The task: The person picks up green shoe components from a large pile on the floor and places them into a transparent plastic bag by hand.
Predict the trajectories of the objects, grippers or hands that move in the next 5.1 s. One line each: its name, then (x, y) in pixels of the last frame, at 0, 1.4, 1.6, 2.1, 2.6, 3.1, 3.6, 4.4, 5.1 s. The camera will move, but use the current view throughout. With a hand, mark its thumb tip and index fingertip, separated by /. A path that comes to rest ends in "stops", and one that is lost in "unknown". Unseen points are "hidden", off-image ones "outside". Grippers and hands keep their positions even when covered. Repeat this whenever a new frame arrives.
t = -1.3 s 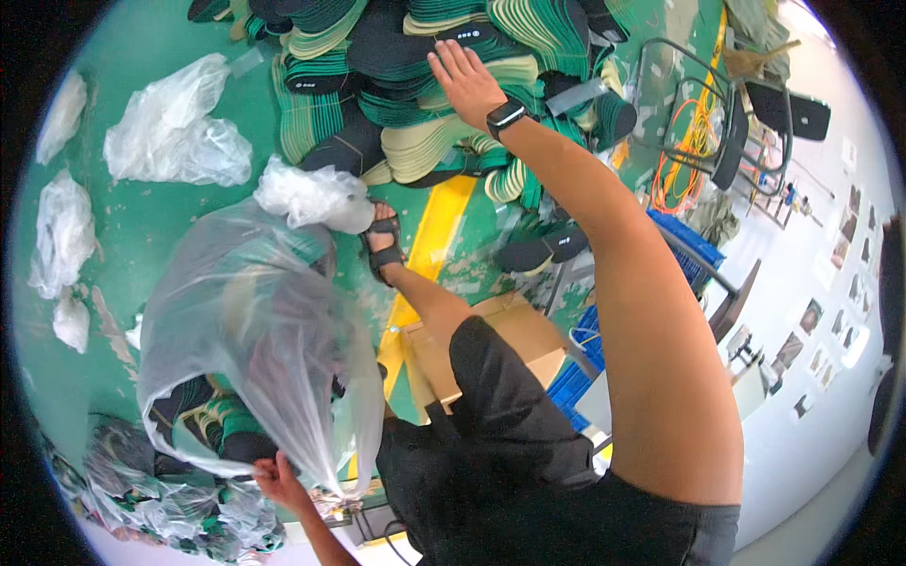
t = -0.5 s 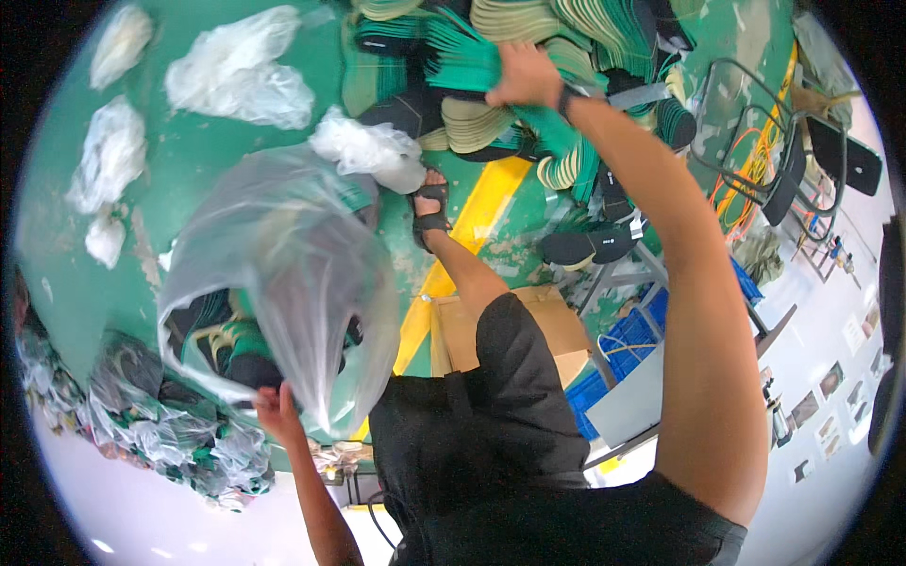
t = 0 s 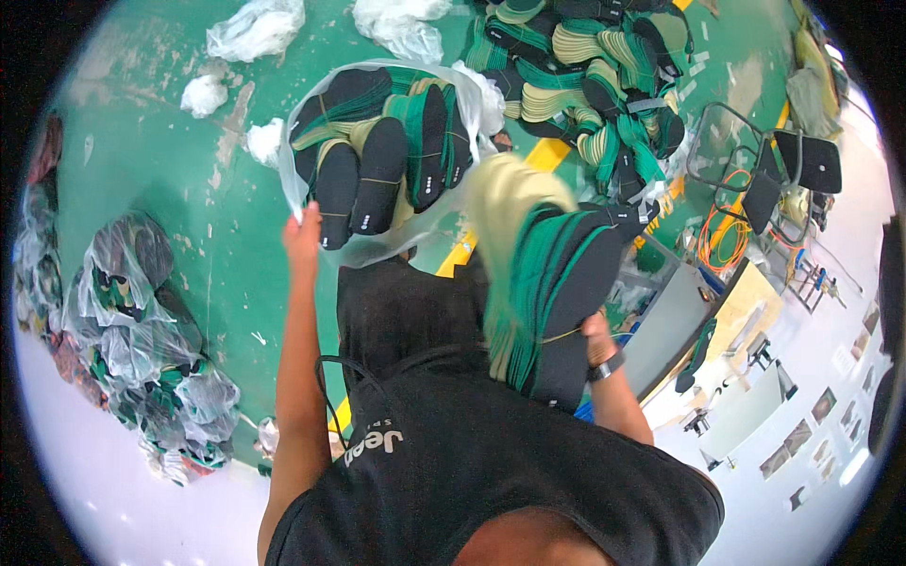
clear plastic bag full of insoles: (385, 158) (456, 138) (384, 151) (389, 157) (387, 160) (381, 159) (378, 161) (391, 187) (310, 273)
bundle of green, black and beige insoles: (545, 283) (326, 193) (328, 218) (327, 196) (328, 157) (313, 167) (320, 167) hidden hidden
left hand: (313, 203)/(317, 218) (257, 220)/(270, 206) (256, 218)/(267, 202) (271, 223)/(289, 225) (273, 220)/(291, 222) (271, 223)/(285, 225) (293, 233)/(299, 225) (342, 289)/(344, 292) (246, 322)/(253, 323)
right hand: (582, 311)/(558, 288) (339, 220)/(326, 198) (329, 209)/(326, 209) (281, 188)/(313, 169) (311, 186)/(300, 161) (300, 175)/(304, 146) (383, 184)/(409, 147) (478, 248)/(481, 266) (345, 352)/(342, 361)

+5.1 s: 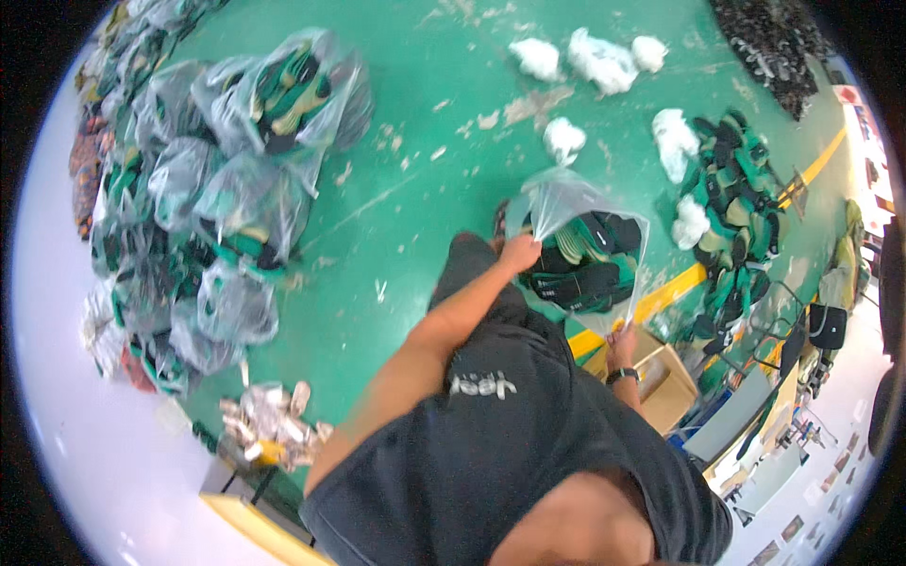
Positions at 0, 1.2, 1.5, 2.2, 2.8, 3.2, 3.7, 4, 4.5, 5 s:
clear plastic bag full of insoles: (580, 255) (301, 206) (309, 205) (321, 190) (321, 190) (321, 190) (321, 190) hidden hidden hidden
left hand: (537, 248)/(531, 255) (255, 252)/(259, 251) (253, 269)/(258, 269) (113, 220)/(113, 212) (210, 297)/(243, 272) (646, 353)/(677, 342) (797, 263)/(804, 269) (836, 255)/(839, 266) (857, 307)/(857, 313) (857, 266)/(858, 278)
right hand: (633, 321)/(622, 328) (282, 142)/(286, 149) (284, 148)/(291, 154) (272, 64)/(276, 46) (846, 192)/(855, 180) (829, 420)/(834, 415) (787, 486)/(786, 486) (775, 529)/(773, 529) (808, 347)/(801, 330) (727, 279)/(716, 281)

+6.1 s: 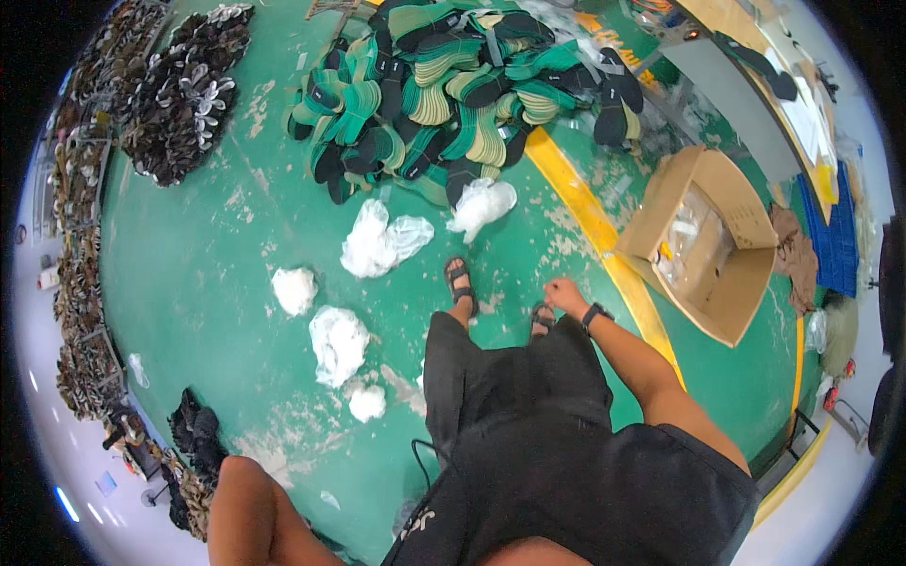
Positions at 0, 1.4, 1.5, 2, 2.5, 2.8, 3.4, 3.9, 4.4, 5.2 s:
large clear plastic bag: (481, 207) (405, 202) (435, 188) (468, 204) (479, 198) (469, 184) (466, 186) (461, 188) (469, 184) (483, 127)
left hand: (456, 417)/(476, 379) (404, 216)/(399, 213) (429, 210)/(421, 208) (369, 233)/(367, 233) (424, 212)/(415, 205) (462, 225)/(454, 214) (401, 219)/(385, 209) (394, 208)/(376, 202) (413, 211)/(402, 213) (460, 195)/(448, 184)
right hand: (540, 284)/(546, 293) (483, 214)/(484, 198) (462, 232)/(458, 212) (567, 167)/(567, 162) (490, 202)/(492, 193) (484, 201)/(482, 193) (520, 155)/(516, 157) (523, 136)/(513, 144) (533, 127)/(524, 136) (568, 160)/(549, 157)

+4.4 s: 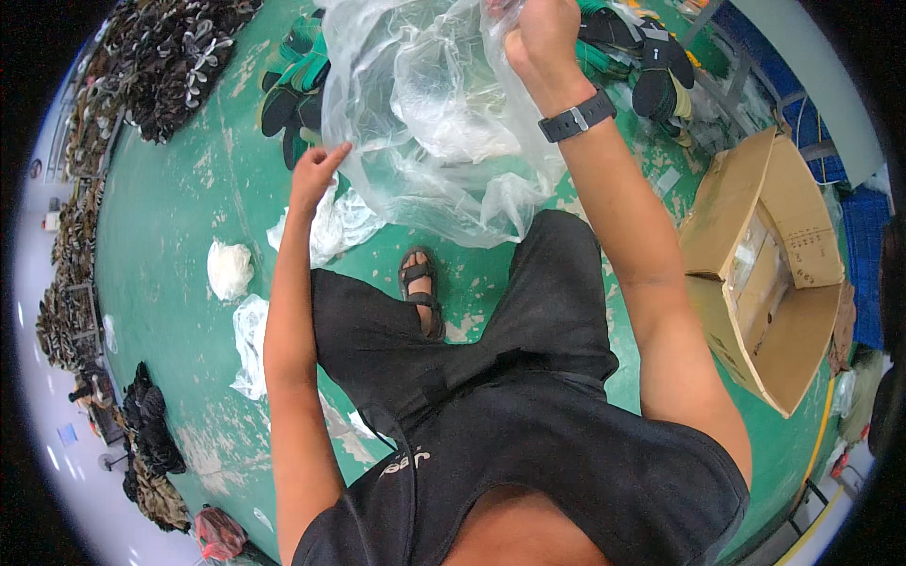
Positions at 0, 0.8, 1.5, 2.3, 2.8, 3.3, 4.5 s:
large clear plastic bag: (442, 120) (472, 36) (566, 127) (437, 154) (415, 187) outside (527, 105)
crumpled white plastic bag: (337, 224) (337, 224) (337, 224) (337, 224) (337, 224) (337, 224) (333, 247)
left hand: (343, 146)/(335, 154) (427, 139)/(417, 128) (448, 134)/(453, 127) (392, 176)/(410, 153) (325, 178)/(320, 188) unknown
right hand: outside outside (682, 155)/(729, 157) (541, 157)/(559, 126) (518, 148)/(529, 147) unknown

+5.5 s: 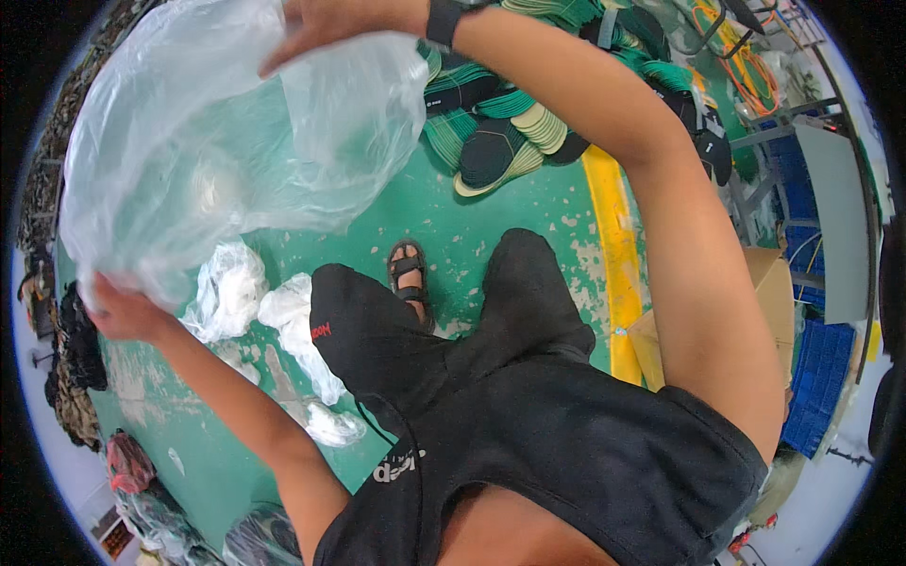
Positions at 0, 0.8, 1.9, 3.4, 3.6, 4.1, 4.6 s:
large clear plastic bag: (234, 134) (311, 164) (306, 149) (353, 183) (358, 208) (359, 201) (360, 191)
bundle of green and black insoles: (447, 137) (458, 127) (446, 177) (357, 168) stops
left hand: (113, 266)/(112, 268) (264, 237)/(259, 241) (230, 192)/(230, 192) (219, 258)/(217, 260) (230, 264)/(215, 262) (262, 261)/(247, 261) (284, 261)/(259, 253)
right hand: (297, 73)/(291, 49) (438, 135)/(475, 99) (450, 200)/(470, 161) (444, 105)/(444, 100) (474, 109)/(469, 81) (464, 118)/(456, 82) (470, 124)/(449, 91)

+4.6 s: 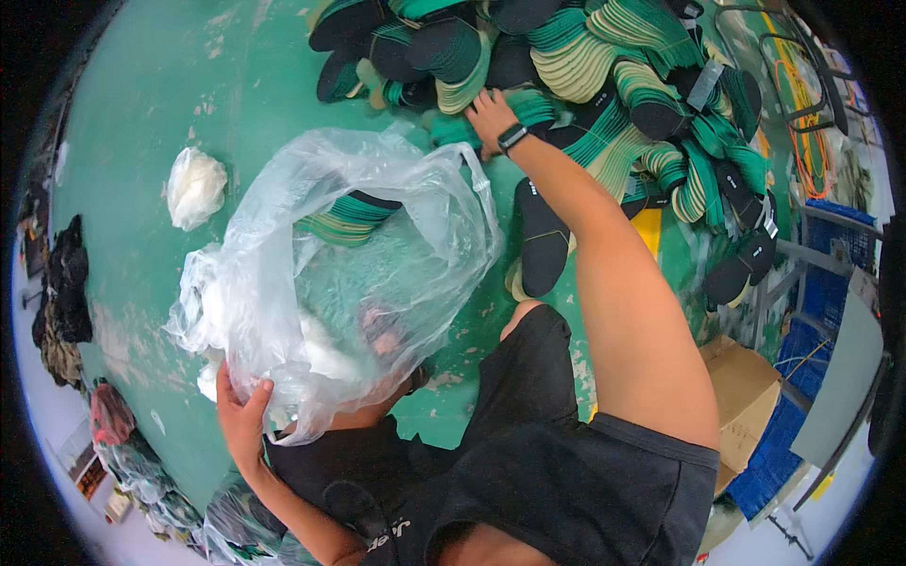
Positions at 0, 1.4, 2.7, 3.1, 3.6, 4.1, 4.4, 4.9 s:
large clear plastic bag: (347, 276) (350, 319) (357, 274) (351, 292) (356, 284) (340, 346) (342, 339) (364, 293)
bundle of green and black insoles: (491, 119) (456, 364) (294, 290) stops
bundle of black-topped green and beige insoles: (542, 241) (542, 241) (540, 238) (483, 244) (546, 262) (396, 322) (318, 321) (316, 321)
left hand: (265, 383)/(235, 356) (244, 342)/(240, 321) (221, 322)/(217, 306) (245, 327)/(231, 306) (237, 333)/(229, 316) (233, 372)/(238, 340) (236, 397)/(242, 367) (234, 328)/(242, 308)
right hand: (491, 155)/(472, 108) (458, 348)/(445, 349) (549, 227)/(552, 235) (464, 227)/(504, 226) (535, 283)/(569, 248) (416, 330)/(441, 247) (295, 308)/(315, 270) (375, 183)/(387, 169)

